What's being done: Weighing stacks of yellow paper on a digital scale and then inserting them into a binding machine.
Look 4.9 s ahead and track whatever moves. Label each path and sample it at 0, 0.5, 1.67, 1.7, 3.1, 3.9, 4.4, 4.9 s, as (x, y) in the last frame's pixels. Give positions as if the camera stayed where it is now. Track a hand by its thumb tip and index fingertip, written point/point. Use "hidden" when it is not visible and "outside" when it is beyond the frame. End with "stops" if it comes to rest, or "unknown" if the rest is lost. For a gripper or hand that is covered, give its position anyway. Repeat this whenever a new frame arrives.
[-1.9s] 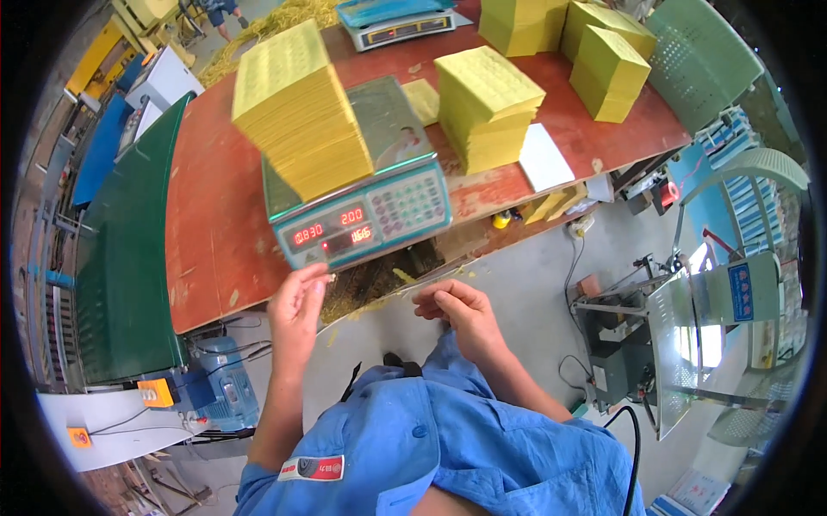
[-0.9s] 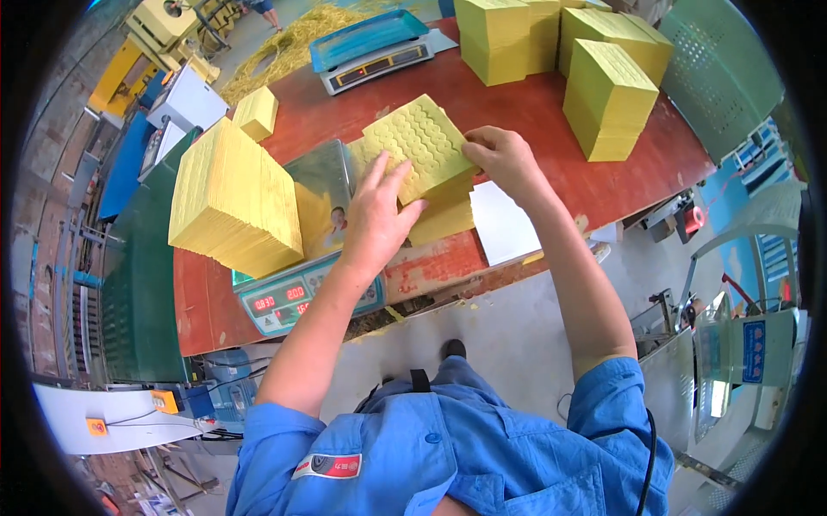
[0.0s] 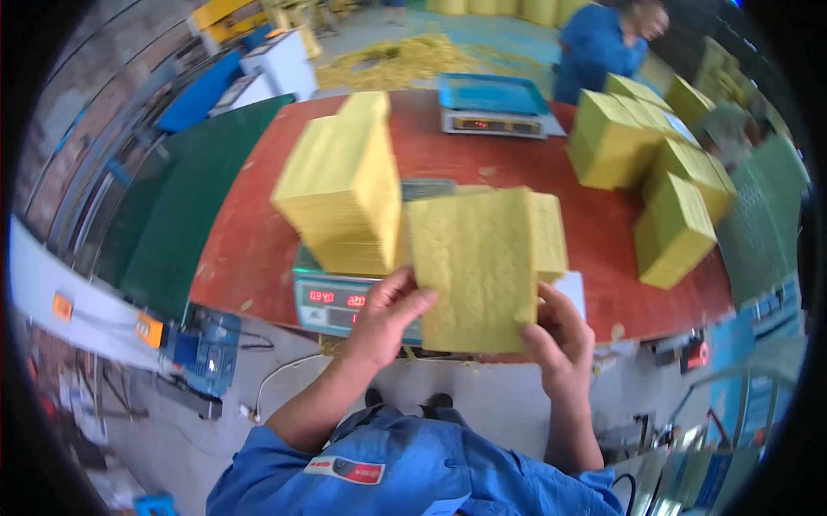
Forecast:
thick bundle of yellow paper: (474, 271) (327, 125) (343, 145) (346, 144) hidden hidden hidden hidden
left hand: (429, 290)/(438, 274) (290, 118)/(298, 140) (279, 144)/(301, 146) (268, 143)/(296, 140) (231, 313)/(252, 286) (262, 216)/(265, 189) (292, 184)/(297, 172) (268, 173)/(277, 169)
right hand: (524, 328)/(533, 289) (380, 119)/(377, 131) (387, 146)/(393, 145) (393, 143)/(397, 143) (492, 350)/(464, 335) (453, 305)/(431, 298) (398, 267)/(380, 265) (390, 215)/(374, 210)

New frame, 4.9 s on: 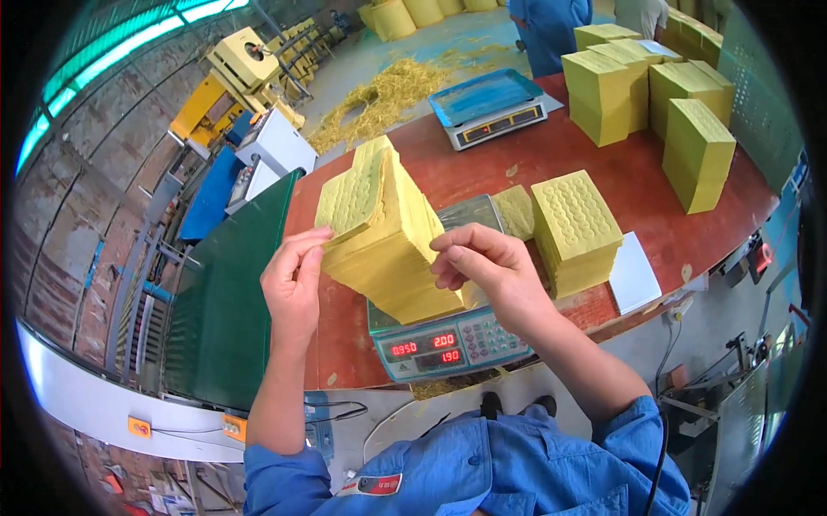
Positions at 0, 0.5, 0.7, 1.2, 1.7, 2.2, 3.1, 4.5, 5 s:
thin bundle of yellow sheets: (353, 196) (302, 207) (298, 224) (503, 328) (525, 343) (510, 343) (518, 324) (395, 189) (379, 195)
thin bundle of yellow sheets: hidden hidden hidden hidden hidden (363, 196) (364, 257) (346, 358) (346, 358)
left hand: (318, 249)/(325, 242) (264, 248)/(276, 243) (255, 283)/(268, 275) (423, 381)/(413, 355) (363, 253)/(365, 219) (363, 233)/(368, 222) (314, 270)/(320, 256) (351, 270)/(331, 234) (365, 269)/(348, 235)
right hand: (453, 250)/(436, 250) (441, 272)/(427, 269) (430, 288)/(408, 287) (538, 335)/(524, 314) (561, 348)/(545, 323) (545, 353)/(532, 323) (553, 339)/(542, 310) (406, 177)/(407, 146) (412, 177)/(406, 146)

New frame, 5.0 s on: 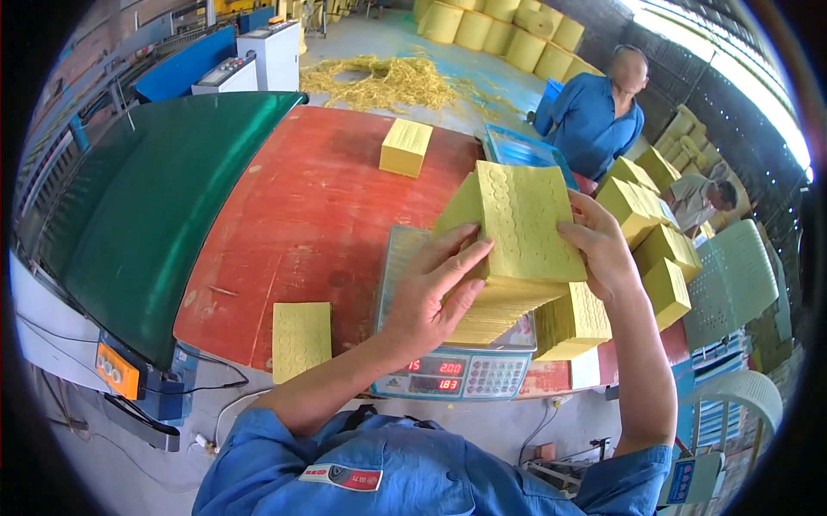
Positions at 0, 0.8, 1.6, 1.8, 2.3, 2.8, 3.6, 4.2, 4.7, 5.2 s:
thin bundle of yellow sheets: (530, 222) (523, 226) (508, 227) (505, 222) hidden hidden hidden hidden hidden hidden
thin bundle of yellow sheets: hidden hidden hidden hidden hidden hidden (490, 209) (508, 207) (563, 356) (585, 345)
left hand: (477, 283)/(488, 241) (467, 254)/(479, 222) (472, 163)/(473, 156) (465, 158)/(460, 145) (450, 180)/(456, 183) (425, 183)/(430, 192) (443, 191)/(449, 197) (447, 191)/(456, 197) (546, 401)/(517, 344) (562, 342)/(558, 336)
right hand: (562, 227)/(553, 191) (554, 232)/(554, 203) (558, 223)/(545, 224) (556, 223)/(549, 231) (572, 249)/(551, 239) (521, 245)/(525, 219) (537, 215)/(537, 198) (562, 204)/(551, 193) (578, 356)/(580, 355) (599, 359)/(599, 349)

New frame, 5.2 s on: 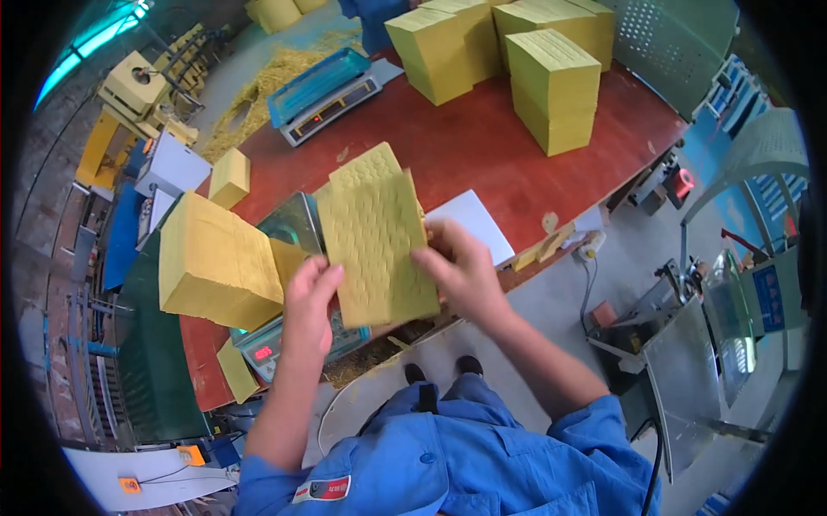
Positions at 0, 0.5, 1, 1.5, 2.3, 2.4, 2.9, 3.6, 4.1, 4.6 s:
thin bundle of yellow sheets: (236, 370) (236, 370) (236, 370) (236, 370) (262, 404) (252, 406) (158, 247) (185, 237) (182, 240) (165, 257)
thin bundle of yellow sheets: (377, 250) (374, 187) (343, 201) hidden hidden hidden hidden hidden hidden hidden
left hand: (337, 269)/(342, 260) (345, 204)/(335, 192) (368, 355)/(365, 342) (244, 404)/(256, 407) (255, 416)/(262, 408) (250, 417)/(258, 411) (132, 263)/(138, 261) (163, 247)/(164, 245) (164, 251)/(167, 244) (160, 356)/(159, 346)
right hand: (416, 253)/(419, 236) (397, 172)/(403, 155) (417, 209)/(404, 201) (291, 413)/(286, 413) (280, 399)/(287, 395) (266, 405)/(274, 401) (156, 242)/(154, 215) (198, 218)/(203, 196) (205, 219)/(205, 202) (237, 323)/(231, 315)

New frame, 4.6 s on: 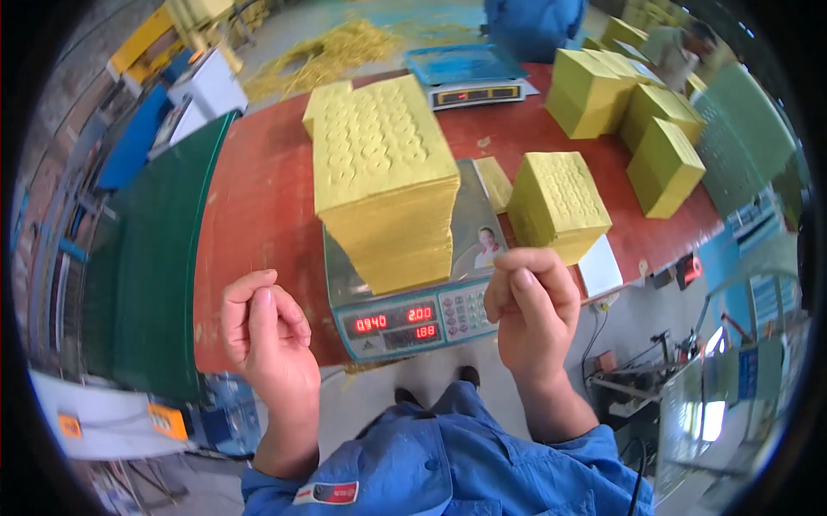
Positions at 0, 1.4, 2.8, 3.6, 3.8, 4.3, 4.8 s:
tall stack of yellow paper: (385, 187) (385, 187) (408, 223) (389, 224) (347, 246) (281, 318) (276, 322)
left hand: (262, 292)/(270, 275) (316, 454)/(312, 414) (431, 192)/(440, 139) (382, 182)/(389, 134) (259, 221)/(281, 178) (221, 338)/(244, 321) (224, 333)/(240, 321)
right hand: (520, 272)/(501, 261) (601, 288)/(582, 290) (463, 187)/(450, 179) (453, 292)/(436, 290) (438, 282)/(424, 273) (302, 293)/(305, 275) (298, 310)/(311, 280)

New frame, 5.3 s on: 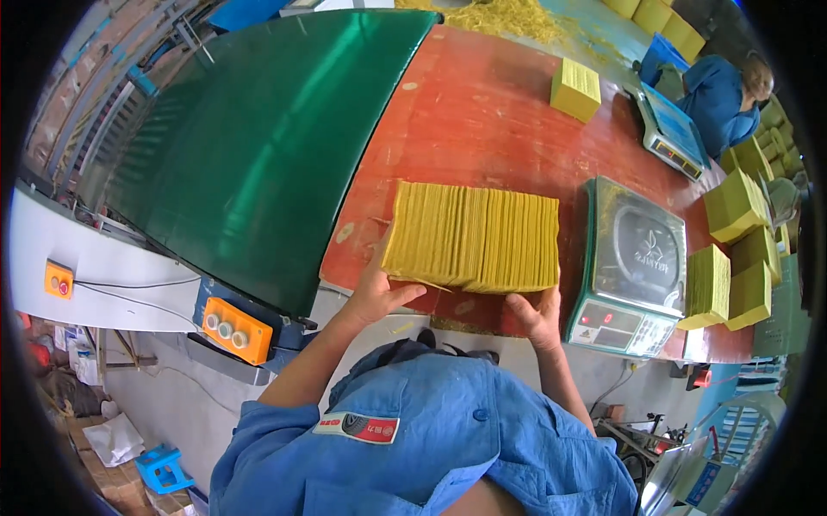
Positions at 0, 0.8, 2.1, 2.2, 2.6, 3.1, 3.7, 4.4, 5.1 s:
tall stack of yellow paper: (473, 237) (464, 235) (478, 228) (486, 228) (489, 234) (480, 236) (491, 250) (689, 354) (688, 380)
left hand: (425, 286)/(420, 245) (423, 288)/(418, 255) (434, 218)/(437, 178) (446, 217)/(449, 178) (435, 216)/(447, 179) (422, 205)/(427, 179) (437, 277)/(445, 212) (685, 375)/(677, 320) (714, 413)/(706, 358)
right hand: (510, 297)/(545, 249) (495, 294)/(523, 247) (524, 249)/(504, 244) (530, 248)/(505, 244) (512, 251)/(511, 234) (511, 252)/(510, 231) (499, 265)/(521, 228) (694, 376)/(700, 330) (673, 383)/(670, 336)

